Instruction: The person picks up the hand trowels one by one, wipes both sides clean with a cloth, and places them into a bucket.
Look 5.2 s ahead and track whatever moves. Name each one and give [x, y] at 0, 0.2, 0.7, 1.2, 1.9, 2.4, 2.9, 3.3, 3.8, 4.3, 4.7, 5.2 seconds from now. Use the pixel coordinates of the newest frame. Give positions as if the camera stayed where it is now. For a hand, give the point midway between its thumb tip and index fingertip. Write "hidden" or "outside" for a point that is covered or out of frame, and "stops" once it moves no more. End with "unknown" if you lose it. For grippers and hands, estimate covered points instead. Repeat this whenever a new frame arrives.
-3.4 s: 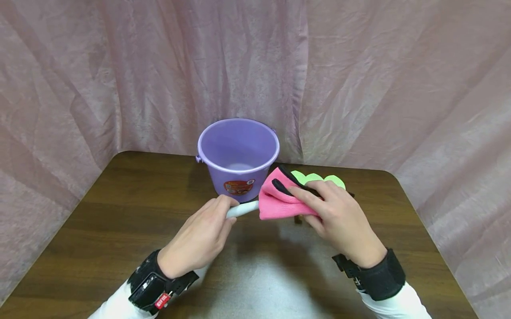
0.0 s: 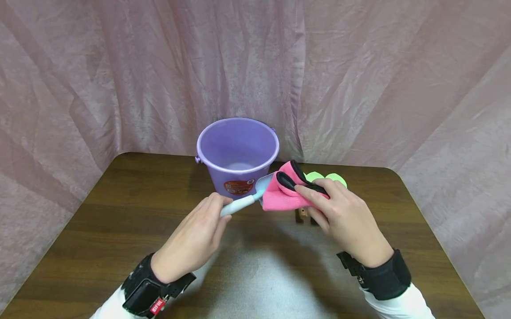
light blue hand trowel: [254, 198] [254, 197] [254, 195] [254, 196] [252, 195] [252, 196] [252, 195] [254, 197] [258, 200] [260, 206] stops
pink cloth with black trim: [290, 191] [294, 188] [298, 186] [285, 194] [284, 200] [285, 202] [297, 195] [303, 190] [299, 187] [288, 192] [284, 194] [284, 195]
left hand: [229, 210] [229, 210] [229, 209] [230, 210] [229, 208] [228, 208] [228, 208] [228, 210] [232, 216] [236, 219] stops
right hand: [297, 198] [303, 194] [308, 193] [292, 202] [289, 203] [292, 206] [305, 198] [311, 195] [308, 192] [293, 198] stops

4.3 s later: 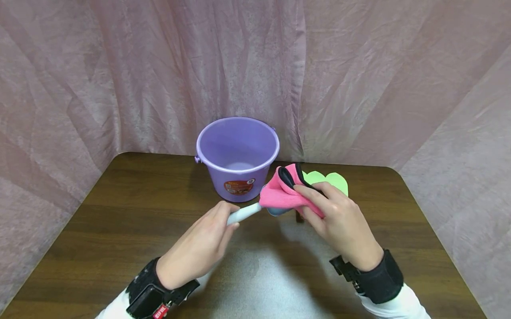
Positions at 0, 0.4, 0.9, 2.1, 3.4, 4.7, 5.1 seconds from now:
pink cloth with black trim: [288, 191] [284, 194] [284, 195] [303, 184] [280, 199] [314, 178] [305, 178]
right hand: [294, 198] [290, 198] [291, 199] [309, 192] [288, 206] [325, 185] [315, 187]

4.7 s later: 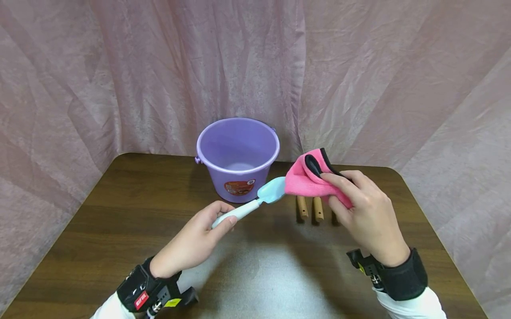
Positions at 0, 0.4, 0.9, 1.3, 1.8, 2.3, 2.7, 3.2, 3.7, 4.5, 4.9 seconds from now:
light blue hand trowel: [257, 203] [260, 205] [261, 209] [256, 213] [250, 219] [261, 207] [261, 203] stops
pink cloth with black trim: [314, 178] [305, 178] [287, 188] [280, 194] [275, 204] [292, 187] [305, 177] [307, 175] [290, 187] [285, 198] [298, 185]
left hand: [235, 217] [237, 222] [238, 227] [240, 229] [238, 232] [238, 228] [239, 222] stops
right hand: [325, 185] [315, 187] [296, 198] [288, 204] [287, 208] [301, 193] [316, 185] [317, 184] [300, 194] [297, 200] [311, 189]

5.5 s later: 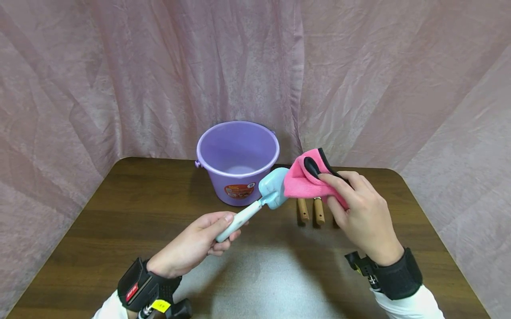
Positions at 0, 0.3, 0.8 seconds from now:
pink cloth with black trim: [311, 178] [308, 181] [295, 191]
right hand: [323, 185] [317, 188] [306, 197]

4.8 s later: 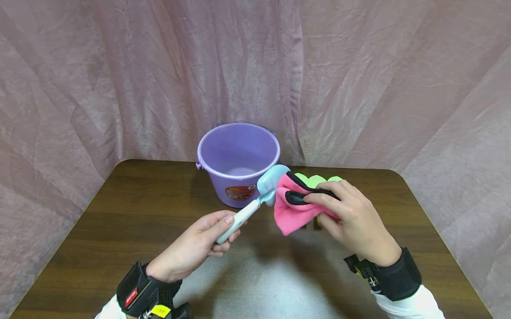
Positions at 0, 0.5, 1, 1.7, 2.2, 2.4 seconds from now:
pink cloth with black trim: [299, 203] [310, 193] [309, 191] [299, 198] [288, 207] [287, 208]
right hand: [312, 202] [319, 195] [317, 194] [309, 203] [300, 210] [298, 212]

